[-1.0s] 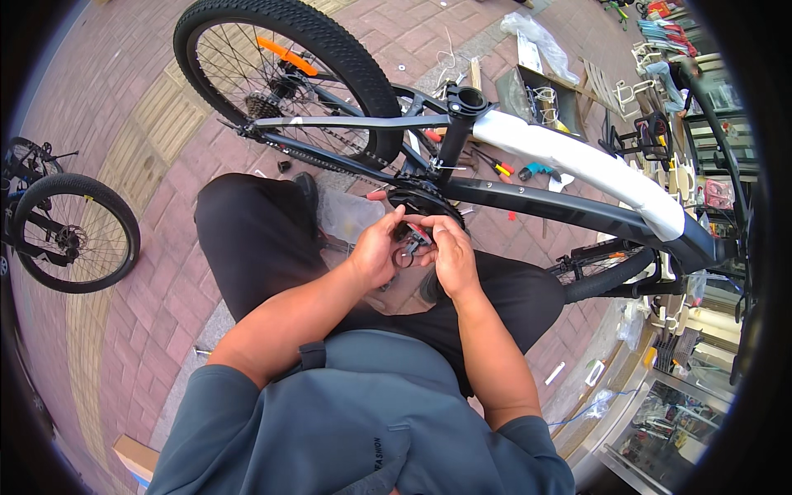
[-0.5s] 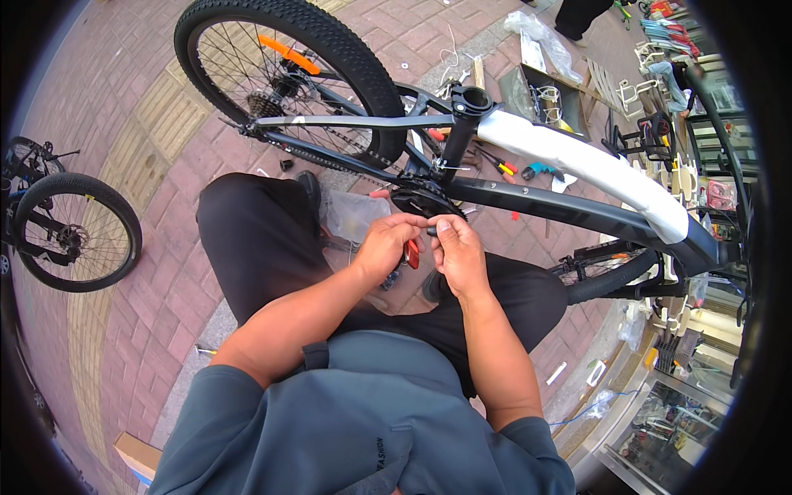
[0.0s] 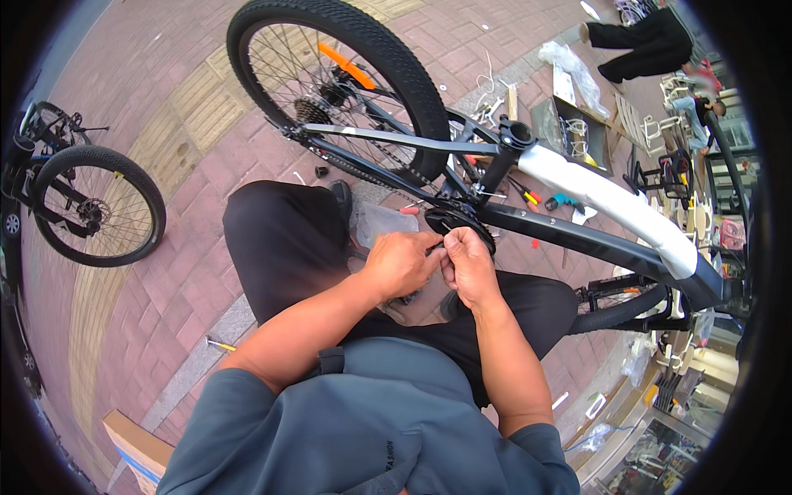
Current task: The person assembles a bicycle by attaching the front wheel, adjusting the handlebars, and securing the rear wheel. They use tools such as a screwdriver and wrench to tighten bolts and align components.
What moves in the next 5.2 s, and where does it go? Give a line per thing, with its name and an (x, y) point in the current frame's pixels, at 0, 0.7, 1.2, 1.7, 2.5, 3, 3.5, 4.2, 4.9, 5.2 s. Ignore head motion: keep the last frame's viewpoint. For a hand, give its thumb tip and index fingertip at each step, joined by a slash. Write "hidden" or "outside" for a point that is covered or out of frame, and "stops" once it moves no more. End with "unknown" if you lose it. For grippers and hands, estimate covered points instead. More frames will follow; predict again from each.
red bicycle reflector with black clamp: (380, 221) (298, 158) (300, 153) (308, 151) (305, 145) (300, 142) (304, 137) (308, 147) (304, 143) (322, 150)
left hand: (439, 250)/(440, 242) (294, 141)/(303, 146) (296, 138)/(307, 149) (296, 139)/(300, 155) (292, 136)/(307, 149) (293, 131)/(302, 152) (290, 131)/(303, 147) (292, 138)/(302, 148) (293, 133)/(304, 149) (307, 141)/(319, 152)
right hand: (448, 233)/(448, 237) (483, 94)/(497, 99) (477, 96)/(496, 106) (470, 102)/(490, 111) (472, 97)/(490, 110) (469, 97)/(490, 113) (470, 95)/(494, 113) (472, 94)/(493, 113) stops

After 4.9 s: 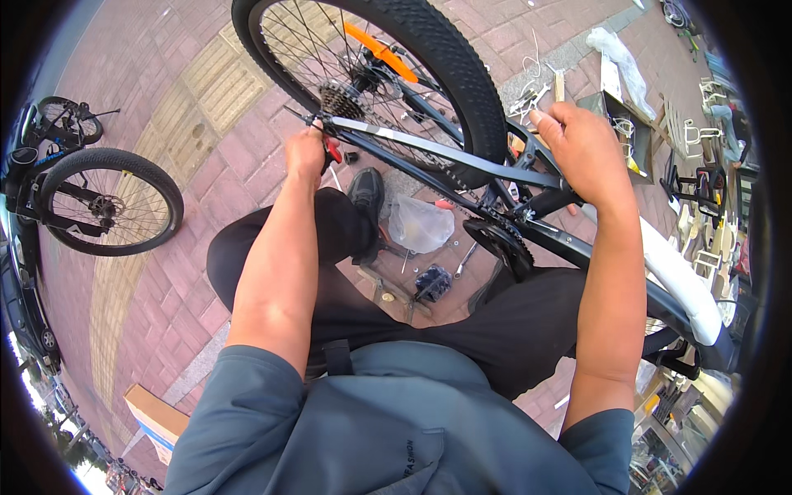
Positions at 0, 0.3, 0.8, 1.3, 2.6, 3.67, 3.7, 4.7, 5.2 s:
red bicycle reflector with black clamp: (333, 152) (353, 157) (343, 162) (415, 229) stops
left hand: (318, 120)/(332, 138) (335, 129)/(349, 140) (326, 150)/(334, 150) (405, 214)/(400, 220) (335, 135)/(329, 132) (322, 122)/(328, 136) stops
right hand: (538, 115)/(557, 138) (537, 115)/(555, 138) (551, 118)/(557, 127) (564, 115)/(558, 116) (559, 96)/(539, 93) (543, 118)/(540, 107) (543, 118)/(540, 108) (527, 155)/(532, 132) (522, 158)/(534, 138)

